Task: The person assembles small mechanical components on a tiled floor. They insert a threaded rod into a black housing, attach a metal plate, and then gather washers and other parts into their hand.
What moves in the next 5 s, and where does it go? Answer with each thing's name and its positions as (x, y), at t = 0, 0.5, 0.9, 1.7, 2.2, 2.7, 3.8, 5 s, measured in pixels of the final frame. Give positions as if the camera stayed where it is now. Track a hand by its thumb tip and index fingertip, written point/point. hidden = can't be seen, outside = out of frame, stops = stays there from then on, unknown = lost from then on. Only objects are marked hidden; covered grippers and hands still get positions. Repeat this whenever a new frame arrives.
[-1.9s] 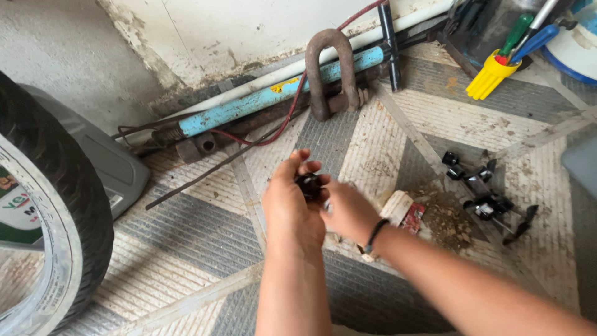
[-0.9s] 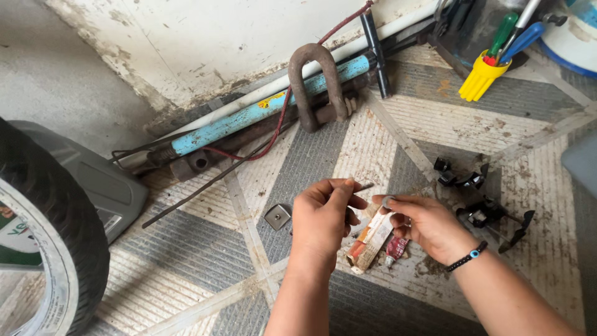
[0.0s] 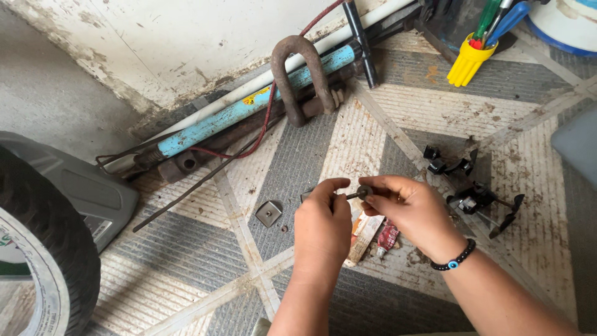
black cylindrical housing: hidden hidden hidden hidden (323, 205) (344, 206) (339, 205) (275, 193)
threaded metal rod: (353, 196) (354, 198) (355, 194) (363, 188) (368, 184) (354, 202) hidden (289, 179)
round metal washer: (364, 192) (361, 194) (361, 194) (377, 187) (388, 182) (368, 203) hidden hidden
left hand: (340, 195)/(345, 184) (352, 203)/(346, 179) (349, 201)/(341, 171) (355, 212)/(344, 182) (313, 197)/(320, 184) (344, 207)/(352, 191) (334, 199)/(331, 177) (261, 182)/(269, 169)
right hand: (372, 198)/(362, 181) (372, 197)/(363, 187) (373, 190)/(358, 187) (365, 205)/(354, 198) (394, 179)/(379, 178) (376, 202)/(358, 197) (377, 203)/(376, 202) (303, 202)/(304, 199)

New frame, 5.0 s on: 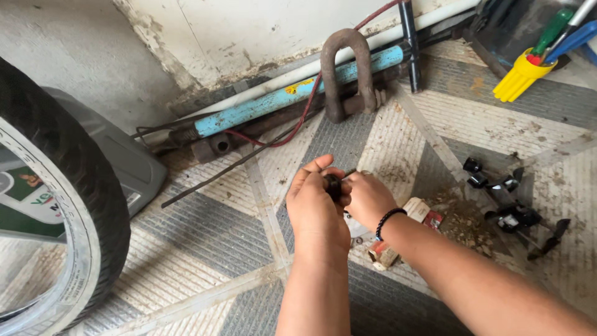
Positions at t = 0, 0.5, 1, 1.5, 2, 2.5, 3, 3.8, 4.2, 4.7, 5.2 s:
black cylindrical housing: (332, 186) (394, 201) (417, 191) (401, 202) (398, 199) (396, 195) (396, 195) (424, 210) (425, 208) (413, 202) (406, 196)
threaded metal rod: (348, 174) (428, 193) (445, 189) (428, 198) (428, 194) (433, 190) (432, 190) (459, 209) (461, 209) (460, 200) (452, 192)
square curved metal plate: hidden (477, 206) (457, 191) (454, 200) (446, 192) (442, 188) (441, 189) (465, 211) (468, 211) (471, 202) (466, 189)
left hand: (319, 173)/(328, 161) (387, 192)/(400, 167) (436, 207)/(433, 167) (426, 207)/(412, 195) (414, 198)/(411, 191) (413, 195)/(413, 191) (411, 194)/(410, 191) (439, 213)/(441, 202) (442, 211)/(444, 202) (433, 205)/(434, 198) (428, 196)/(427, 192)
right hand: (343, 199)/(344, 196) (476, 202)/(462, 196) (452, 193)/(440, 178) (440, 196)/(432, 186) (465, 193)/(428, 169) (464, 181)/(428, 166) (461, 185)/(427, 169) (465, 174)/(453, 224) (455, 184)/(461, 232) (483, 170)/(458, 182) (484, 213)/(457, 172)

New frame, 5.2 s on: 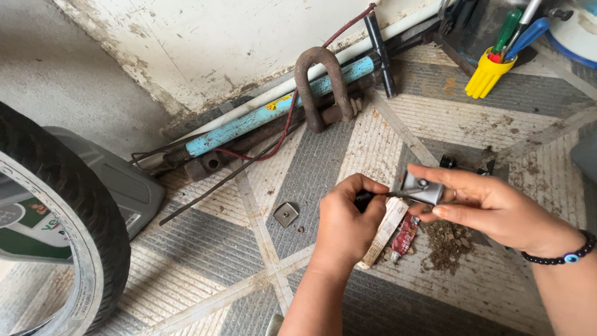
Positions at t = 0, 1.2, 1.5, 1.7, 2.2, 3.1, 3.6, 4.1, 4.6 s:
black cylindrical housing: (363, 199) (351, 198) (359, 199) (362, 199) (365, 198) (359, 196) stops
threaded metal rod: (402, 192) (390, 190) (406, 195) (409, 197) (412, 195) (405, 188) stops
square curved metal plate: (421, 189) (412, 187) (428, 193) (434, 196) (438, 194) (427, 184) stops
right hand: (439, 210)/(414, 172) (421, 211)/(405, 166) (438, 208)/(420, 164) (441, 190)/(420, 169) (444, 169)/(424, 193) (484, 171)/(439, 177) (453, 173)/(424, 183) (447, 180)/(431, 158) (441, 186)/(421, 154)

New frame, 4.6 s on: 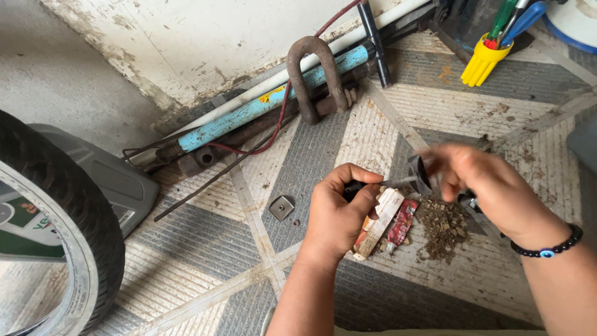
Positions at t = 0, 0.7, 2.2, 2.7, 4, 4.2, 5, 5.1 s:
black cylindrical housing: (353, 189) (368, 194) (550, 178) hidden (498, 207) stops
threaded metal rod: (398, 182) (412, 190) (525, 161) (519, 176) (488, 186) stops
square curved metal plate: (420, 175) (430, 190) (512, 153) (512, 168) (473, 181) stops
left hand: (379, 189)/(379, 183) (389, 195)/(392, 189) (331, 173)/(365, 182) (247, 170)/(290, 166) (244, 174)/(277, 168) (250, 174)/(282, 170) (262, 174)/(300, 153) (258, 173)/(300, 153)
right hand: (437, 179)/(417, 146) (434, 170)/(428, 193) (536, 186)/(533, 171) (517, 184)/(518, 167) (371, 228)/(372, 229) (355, 231)/(357, 230) (347, 194)/(339, 189) (341, 207)/(330, 200)

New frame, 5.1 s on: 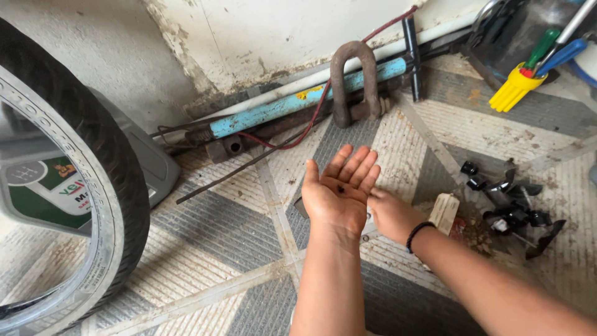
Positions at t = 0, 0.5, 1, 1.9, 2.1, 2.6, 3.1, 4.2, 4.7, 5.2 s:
handful of small nuts and washers: hidden hidden hidden (340, 187) (331, 181) (325, 178) (327, 182) stops
left hand: (309, 162)/(352, 148) (321, 164)/(363, 158) (315, 166)/(360, 153) (310, 167)/(353, 140) (297, 162)/(337, 131) (286, 160)/(320, 125) (290, 163)/(323, 127) (289, 163)/(321, 131) stops
right hand: (372, 208)/(361, 200) (365, 209)/(364, 208) (380, 200)/(384, 196) (383, 164)/(378, 157) (377, 177)/(377, 172) (364, 226)/(368, 219) (376, 185)/(382, 185) (367, 200)/(368, 198) (381, 163)/(379, 151) (352, 219)/(358, 219)

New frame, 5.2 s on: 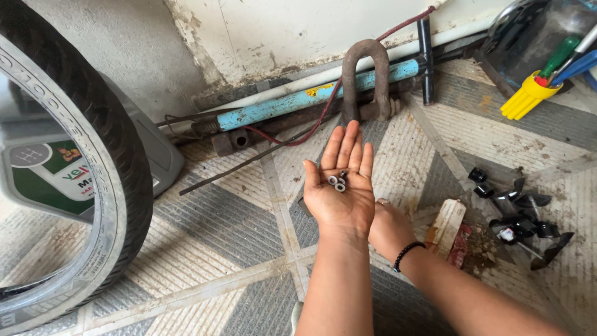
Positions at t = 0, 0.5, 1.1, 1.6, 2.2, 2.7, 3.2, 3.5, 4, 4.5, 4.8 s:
handful of small nuts and washers: (338, 181) (344, 182) (338, 173) (339, 177) (334, 173) (333, 180) (344, 182) (352, 180) (291, 178) (302, 178) (312, 177)
left hand: (302, 159)/(340, 127) (311, 160)/(347, 127) (302, 151)/(337, 118) (302, 153)/(337, 119) (292, 148)/(330, 108) (299, 158)/(332, 125) (309, 161)/(344, 128) (317, 156)/(355, 123) (250, 162)/(277, 120) (260, 161)/(290, 120) (276, 159)/(308, 124)
right hand: (360, 218)/(365, 218) (387, 173)/(383, 164) (370, 237)/(374, 233) (391, 208)/(391, 211) (343, 207)/(346, 213) (380, 190)/(379, 191) (411, 138)/(399, 133) (383, 147)/(366, 145) (324, 206)/(321, 190) (329, 214)/(331, 213) (362, 174)/(365, 171)

